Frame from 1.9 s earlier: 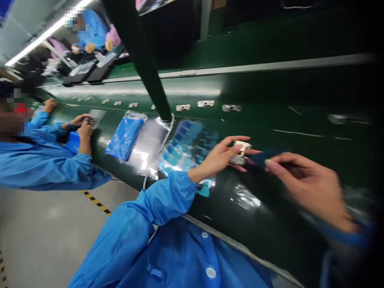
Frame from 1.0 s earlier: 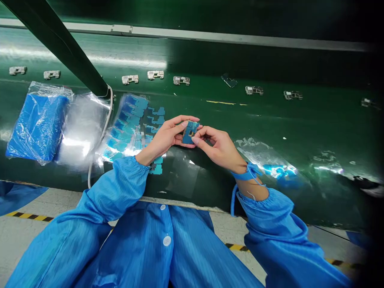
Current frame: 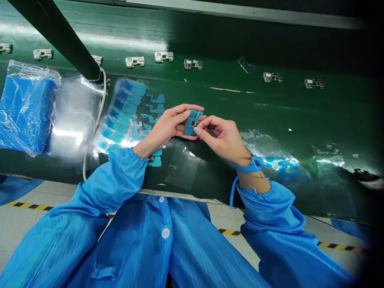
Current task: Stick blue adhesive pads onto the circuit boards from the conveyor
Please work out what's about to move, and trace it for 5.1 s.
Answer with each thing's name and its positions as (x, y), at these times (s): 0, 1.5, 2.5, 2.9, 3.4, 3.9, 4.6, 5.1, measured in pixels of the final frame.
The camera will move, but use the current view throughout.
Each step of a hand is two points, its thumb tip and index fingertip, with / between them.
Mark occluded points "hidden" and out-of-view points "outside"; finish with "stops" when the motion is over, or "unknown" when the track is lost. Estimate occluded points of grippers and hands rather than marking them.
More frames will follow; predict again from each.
left hand: (193, 110)/(202, 110) (192, 106)/(203, 111) (194, 105)/(204, 111) (194, 105)/(204, 111) (194, 106)/(204, 111) (195, 106)/(204, 112) (201, 126)/(205, 112) (202, 120)/(201, 101)
right hand: (191, 131)/(197, 133) (192, 132)/(197, 134) (191, 132)/(197, 134) (191, 132)/(198, 134) (191, 131)/(198, 134) (191, 131)/(197, 134) (192, 132)/(197, 135) (204, 119)/(203, 122)

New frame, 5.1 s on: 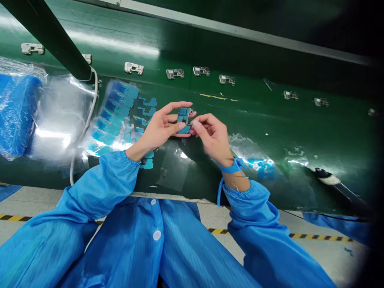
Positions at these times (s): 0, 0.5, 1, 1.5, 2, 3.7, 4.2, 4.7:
small circuit board: (184, 120) (184, 118) (180, 88) (176, 57) stops
blue adhesive pad: (184, 120) (184, 117) (180, 88) (176, 57) stops
small circuit board: (134, 69) (134, 69) (139, 72) (153, 97) (152, 101) hidden hidden (159, 111)
left hand: (192, 125)/(192, 107) (187, 113)/(183, 105) (160, 103)/(166, 99) (164, 95)/(166, 83) (168, 98)/(176, 92) (93, 100)/(98, 99) unknown
right hand: (194, 124)/(193, 126) (180, 120)/(185, 125) (143, 77)/(145, 68) (164, 89)/(169, 101) (194, 118)/(191, 113) unknown

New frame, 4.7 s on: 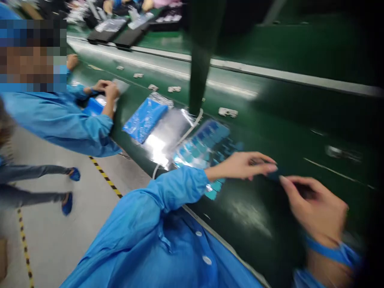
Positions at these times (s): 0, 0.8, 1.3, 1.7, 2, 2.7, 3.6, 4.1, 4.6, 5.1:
small circuit board: (258, 162) (317, 187) (314, 194) (310, 195) (311, 196) (328, 202) (320, 195) (312, 191) stops
blue adhesive pad: hidden (322, 188) (320, 196) (315, 198) (311, 196) (314, 195) (314, 193) (312, 191) stops
left hand: (278, 168)/(276, 168) (281, 168)/(288, 169) (276, 164)/(288, 169) (273, 164)/(289, 169) (276, 165)/(291, 170) (289, 169)/(296, 173) (289, 168)/(294, 171) stops

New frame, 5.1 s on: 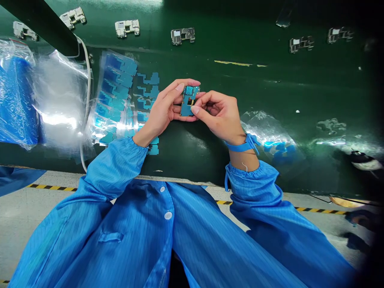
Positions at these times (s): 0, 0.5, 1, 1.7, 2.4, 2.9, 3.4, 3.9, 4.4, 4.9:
small circuit board: (189, 101) (189, 101) (189, 102) (188, 102) (184, 97) (175, 105) (188, 16) (223, 4) stops
blue adhesive pad: (189, 101) (189, 101) (189, 102) (188, 102) (183, 97) (175, 105) (188, 16) (223, 4) stops
small circuit board: (73, 18) (73, 18) (73, 18) (73, 18) (73, 18) (73, 18) (73, 18) outside hidden (170, 93)
clear sheet of blue pads: (147, 108) (147, 108) (147, 108) (147, 108) (147, 108) (147, 108) (147, 108) (147, 108) (147, 108) (168, 130)
left hand: (188, 81)/(199, 82) (186, 80)/(199, 85) (185, 79)/(198, 85) (188, 100)/(198, 85) (196, 106)/(193, 72) (198, 91)/(194, 87) (173, 73)/(177, 74) (143, 60)/(140, 54) (119, 44)/(130, 33) (186, 89)/(193, 85)
right hand: (191, 109)/(195, 112) (187, 111)/(195, 111) (186, 111)/(195, 112) (188, 110)/(195, 112) (205, 95)/(198, 104) (188, 106)/(191, 112) (179, 2)/(187, 11) (114, 27)/(119, 13) (150, 122)/(149, 100) (183, 151)/(168, 147)

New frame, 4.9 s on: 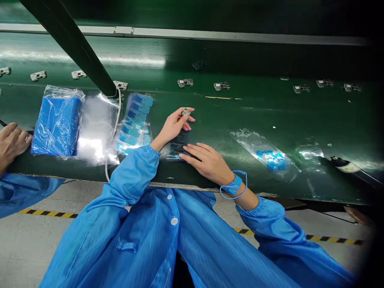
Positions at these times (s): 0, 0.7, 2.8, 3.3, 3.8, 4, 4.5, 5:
small circuit board: (185, 113) (183, 112) hidden hidden hidden (221, 111) (210, 112) (206, 109)
blue adhesive pad: hidden hidden (192, 115) (192, 117) (199, 114) (206, 111) (200, 119) (198, 128)
clear sheet of blue pads: (178, 142) (179, 152) (183, 146) stops
right hand: (190, 160)/(178, 156) (180, 171)/(178, 153) (189, 124)/(195, 121) (194, 123)/(195, 124) (196, 121)/(202, 119) (203, 116)/(203, 119) (201, 122)/(200, 127) (200, 132)/(201, 134)

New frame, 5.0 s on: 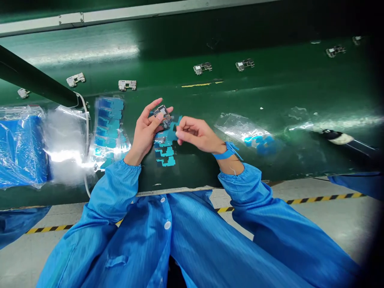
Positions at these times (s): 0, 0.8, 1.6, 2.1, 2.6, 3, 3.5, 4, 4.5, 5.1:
small circuit board: (163, 117) (171, 124) (172, 125) (173, 126) stops
blue adhesive pad: (172, 130) (180, 114) (173, 125) stops
left hand: (166, 114)/(164, 105) (176, 130)/(174, 109) (170, 114)/(174, 112) (166, 114)/(176, 114) (168, 114)/(177, 115) (169, 115)/(178, 116) (170, 117)/(178, 117) stops
right hand: (174, 136)/(178, 136) (181, 124)/(184, 123) (173, 133)/(178, 133) (173, 134)/(180, 132) (173, 136)/(179, 133) stops

